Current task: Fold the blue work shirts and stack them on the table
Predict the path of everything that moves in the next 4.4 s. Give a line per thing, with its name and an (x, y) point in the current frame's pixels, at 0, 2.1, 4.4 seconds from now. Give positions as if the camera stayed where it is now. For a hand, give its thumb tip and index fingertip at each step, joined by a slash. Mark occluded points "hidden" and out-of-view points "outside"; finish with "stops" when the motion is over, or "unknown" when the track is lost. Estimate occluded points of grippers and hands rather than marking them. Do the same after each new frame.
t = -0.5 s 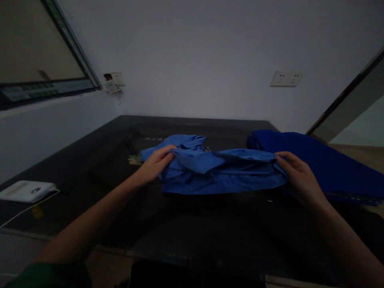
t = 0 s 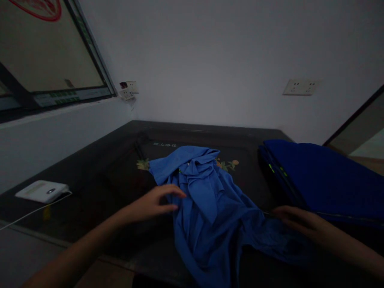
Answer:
blue work shirt with neon reflective stripe: (213, 214) (211, 216) (218, 98)
left hand: (176, 207)/(183, 198) (184, 168)/(179, 170) outside
right hand: (279, 214)/(272, 209) (223, 173)/(223, 171) unknown

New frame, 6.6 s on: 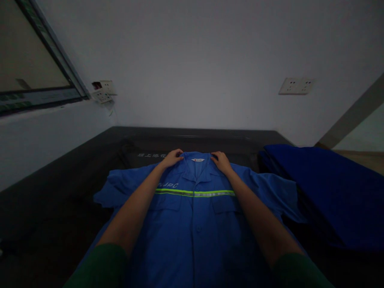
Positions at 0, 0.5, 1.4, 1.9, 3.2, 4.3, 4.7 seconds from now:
left hand: (183, 158)/(184, 155) (185, 152)/(184, 156) (183, 154)/(182, 150) (209, 164)/(208, 166) (207, 164)/(209, 160) (194, 157)/(198, 155) (180, 167)/(179, 157)

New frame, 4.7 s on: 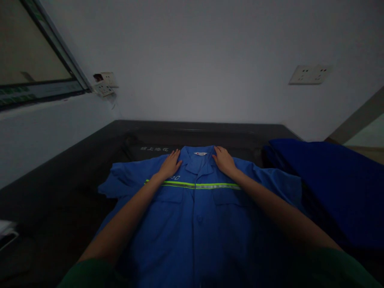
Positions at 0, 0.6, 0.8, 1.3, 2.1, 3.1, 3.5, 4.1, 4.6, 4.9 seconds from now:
blue work shirt with neon reflective stripe: (196, 216) (197, 214) (197, 215) (196, 215) (197, 221) (195, 216) (193, 218) (192, 225) (189, 234) (191, 237)
left hand: (181, 161)/(181, 151) (185, 159)/(182, 150) (186, 158)/(184, 149) (212, 162)/(213, 155) (117, 171)/(111, 178) (118, 166)/(113, 171) (109, 173)/(105, 167) outside/(12, 277) outside unknown
right hand: (213, 154)/(213, 147) (212, 157)/(214, 149) (226, 155)/(225, 149) (219, 162)/(219, 155) (183, 160)/(184, 152) (180, 160)/(184, 151) (180, 159)/(184, 150) (134, 174)/(134, 167) (109, 180)/(110, 177) (142, 144)/(143, 138)

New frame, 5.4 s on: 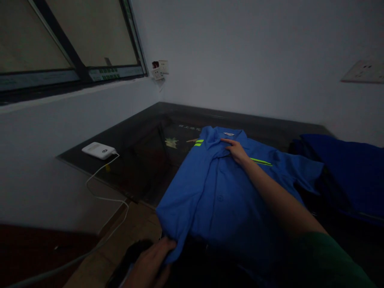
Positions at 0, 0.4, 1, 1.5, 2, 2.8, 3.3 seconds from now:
blue work shirt with neon reflective stripe: (228, 190) (230, 192) (224, 191) (223, 183) (223, 179) (231, 184) (223, 186)
left hand: (164, 263)/(174, 247) (185, 257)/(202, 246) (182, 226)/(193, 224) (207, 126)/(210, 126) (213, 130)/(211, 132) (190, 183)/(197, 187) (180, 240)/(174, 221)
right hand: (225, 148)/(220, 138) (234, 151)/(233, 138) (231, 151)/(229, 145) (229, 157)/(227, 148) (227, 156)/(225, 145) (206, 131)/(206, 128) (201, 132)/(204, 132)

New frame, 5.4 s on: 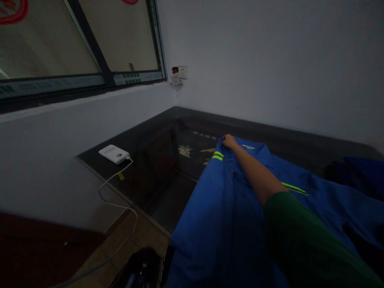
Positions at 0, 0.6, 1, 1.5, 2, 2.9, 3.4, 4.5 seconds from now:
blue work shirt with neon reflective stripe: (243, 204) (247, 213) (245, 209) (247, 215) (248, 218) (241, 209) (244, 209) (242, 215)
right hand: (221, 143)/(220, 142) (225, 140)/(226, 139) (222, 141)/(224, 139) (225, 143)/(226, 139) (235, 175)/(232, 166) (249, 182)/(240, 176) (250, 181)/(243, 178) (241, 180)/(238, 178)

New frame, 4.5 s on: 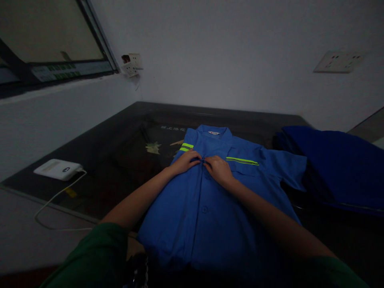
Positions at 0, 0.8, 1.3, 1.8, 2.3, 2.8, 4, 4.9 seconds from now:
left hand: (200, 162)/(202, 161) (199, 162)/(201, 159) (200, 159)/(202, 159) (202, 160)/(202, 161) (204, 160)/(205, 162) (205, 159)/(205, 163) (201, 142)/(201, 136) (200, 141)/(199, 135)
right hand: (205, 164)/(204, 162) (204, 159)/(203, 158) (207, 166)/(204, 165) (209, 172)/(203, 168) (212, 170)/(206, 166) (211, 177)/(207, 170) (197, 159)/(200, 161) (193, 158)/(199, 159)

